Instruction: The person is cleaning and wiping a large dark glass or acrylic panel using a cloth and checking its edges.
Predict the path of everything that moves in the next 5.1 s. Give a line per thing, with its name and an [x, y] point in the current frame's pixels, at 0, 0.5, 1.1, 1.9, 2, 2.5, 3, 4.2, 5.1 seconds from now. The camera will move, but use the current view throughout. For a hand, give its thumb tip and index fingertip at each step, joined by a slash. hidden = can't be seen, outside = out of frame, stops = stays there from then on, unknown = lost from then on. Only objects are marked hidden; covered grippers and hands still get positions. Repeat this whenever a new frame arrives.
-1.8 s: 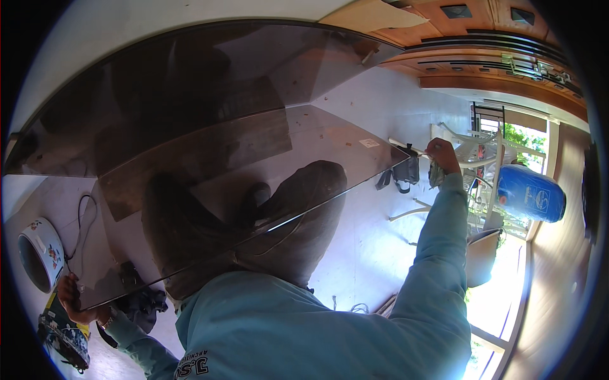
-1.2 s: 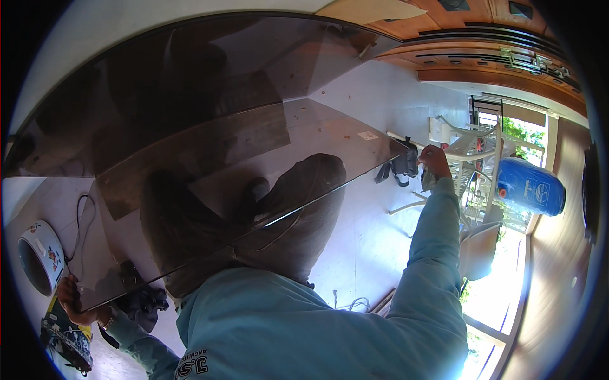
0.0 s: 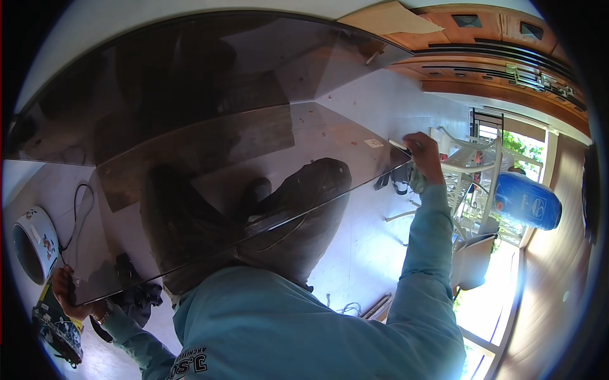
tinted glass panel: [236, 182] [233, 187] [228, 185] [226, 185] [226, 185] [226, 185] [202, 194] [205, 184] [200, 210]
yellow checked cloth: [417, 177] [386, 157] [363, 146] [363, 143] [363, 144] [381, 126] hidden hidden hidden
left hand: [62, 295]/[62, 283] [63, 297]/[63, 284] [65, 298]/[66, 288] [65, 298]/[66, 288] [65, 297]/[67, 288] [65, 297]/[66, 289] [67, 302]/[70, 296] [57, 287]/[61, 283] [46, 300]/[52, 302]
right hand: [406, 143]/[405, 140] [360, 143]/[357, 141] [365, 145]/[362, 141] [364, 146]/[360, 141] [364, 145]/[361, 140] [375, 124]/[375, 120] [414, 166]/[415, 167] [365, 135]/[363, 124] [367, 145]/[363, 142]

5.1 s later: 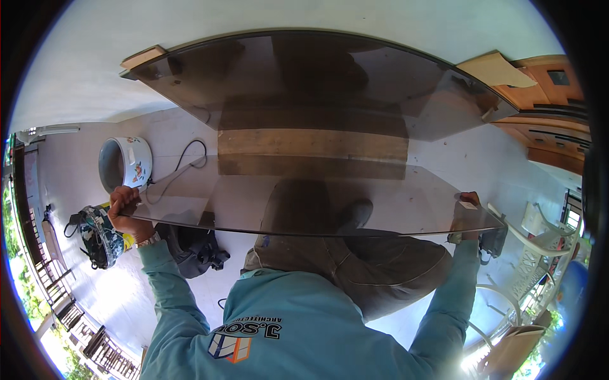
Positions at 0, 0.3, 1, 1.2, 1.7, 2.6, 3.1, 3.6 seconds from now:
tinted glass panel: [309, 198] [309, 206] [307, 226] [306, 227] [305, 225] [305, 225] [304, 223] [242, 215]
yellow checked cloth: hidden hidden [451, 195] [437, 190] [434, 188] [420, 178] [459, 177] [301, 161]
left hand: [116, 201]/[121, 206] [116, 203]/[121, 206] [117, 223]/[122, 226] [117, 229]/[121, 232] [117, 230]/[121, 232] [116, 230]/[119, 231] [118, 230]/[121, 230] [124, 219]/[132, 221]
right hand: [467, 198]/[464, 195] [464, 204]/[463, 200] [430, 179]/[430, 179] [418, 177]/[417, 177] [419, 180]/[417, 179] [419, 178]/[418, 176] [460, 176]/[457, 176] [270, 155]/[270, 154]

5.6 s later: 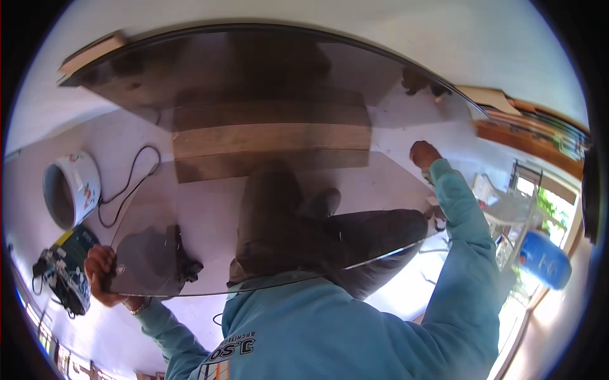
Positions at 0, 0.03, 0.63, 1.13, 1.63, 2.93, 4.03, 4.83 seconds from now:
tinted glass panel: [271, 218] [272, 218] [286, 210] [285, 212] [272, 217] [285, 215] [277, 219] [274, 218]
yellow checked cloth: [425, 174] [431, 176] [461, 192] [409, 193] [328, 194] [414, 206] [408, 186] [364, 166]
right hand: [414, 157]/[412, 159] [419, 158]/[418, 161] [457, 167]/[460, 167] [392, 212]/[385, 196] [302, 214]/[296, 190] [416, 208]/[412, 205] [409, 189]/[404, 186] [371, 165]/[369, 164]

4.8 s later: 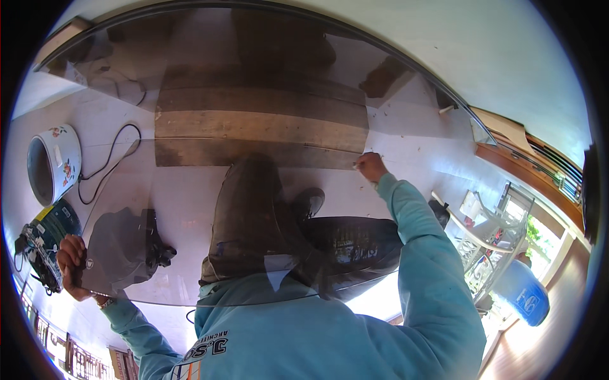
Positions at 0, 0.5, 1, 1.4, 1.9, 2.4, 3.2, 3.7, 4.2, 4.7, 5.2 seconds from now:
tinted glass panel: [252, 214] [254, 216] [245, 218] [203, 221] [176, 215] [151, 227] [140, 232] [165, 213] [174, 206] [199, 218] [263, 202]
yellow checked cloth: [357, 165] [373, 167] [370, 163] [215, 146] [182, 138] [104, 191] [82, 279] [127, 156] [172, 138] [370, 162] [118, 209]
left hand: [69, 272]/[72, 268] [69, 270]/[72, 267] [69, 274]/[76, 269] [69, 266]/[79, 262] [68, 271]/[79, 268] [65, 267]/[78, 261] [61, 260]/[45, 218] [62, 265]/[78, 247] [57, 252]/[74, 240] [55, 251]/[68, 240] [61, 256]/[66, 239]
right hand: [364, 166]/[363, 164] [375, 166]/[370, 164] [369, 166]/[366, 165] [216, 153]/[213, 153] [181, 137]/[179, 138] [115, 191]/[105, 190] [103, 291]/[87, 294] [131, 155]/[130, 153] [181, 138]/[182, 138] [359, 159]/[360, 158] [126, 229]/[126, 202]

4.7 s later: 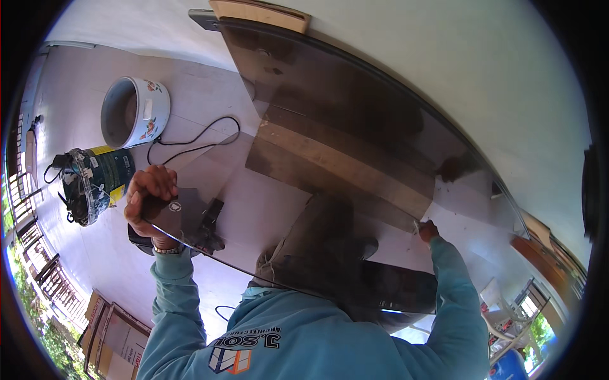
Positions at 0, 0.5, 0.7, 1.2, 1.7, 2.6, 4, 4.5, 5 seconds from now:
tinted glass panel: [304, 233] [334, 236] [334, 235] [354, 230] [381, 270] [365, 201] [326, 202] [321, 200] [342, 172]
yellow checked cloth: [417, 227] [204, 192] [373, 239] [335, 253] [459, 282] [415, 213] [267, 136] [268, 148] [328, 180]
left hand: [131, 201]/[150, 197] [124, 205]/[136, 193] [123, 197]/[134, 189] [130, 173]/[140, 173] [141, 141]/[154, 146] [162, 75]/[169, 78] [195, 73]/[232, 81] [189, 135]/[193, 109] [302, 137]/[286, 132]
right hand: [409, 222]/[409, 221] [208, 213]/[212, 189] [371, 259]/[363, 238] [304, 286]/[309, 250] [458, 287]/[456, 282] [419, 225]/[422, 215] [293, 166]/[277, 145] [297, 154]/[276, 115] [369, 199]/[397, 178]

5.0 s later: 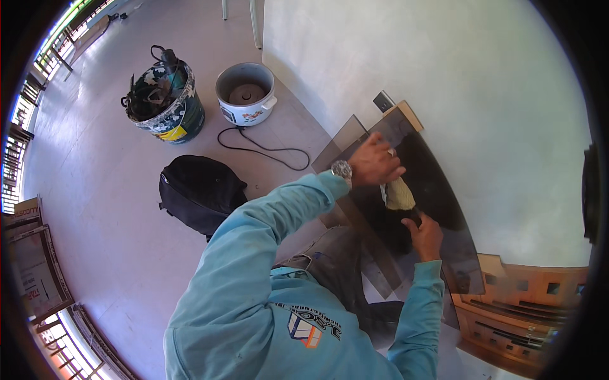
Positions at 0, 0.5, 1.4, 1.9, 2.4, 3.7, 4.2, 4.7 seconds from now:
tinted glass panel: [390, 204] [382, 200] [380, 197] [375, 194] [373, 196] [378, 205] [382, 211] [395, 226]
yellow checked cloth: [397, 193] [318, 104] [358, 136] [355, 143] [353, 142] [348, 141] [294, 90] [354, 130]
left hand: [398, 166]/[389, 163] [316, 106]/[310, 121] [358, 127]/[368, 132] [370, 117]/[368, 141] [370, 117]/[365, 140] [366, 114]/[367, 134] [297, 73]/[305, 77] [363, 127]/[363, 132]
right hand: [403, 220]/[416, 217] [409, 212]/[416, 213] [413, 211]/[421, 213] [412, 219]/[419, 222] [412, 222]/[419, 223] [406, 217]/[414, 218] [406, 214]/[415, 212] [407, 200]/[410, 202]

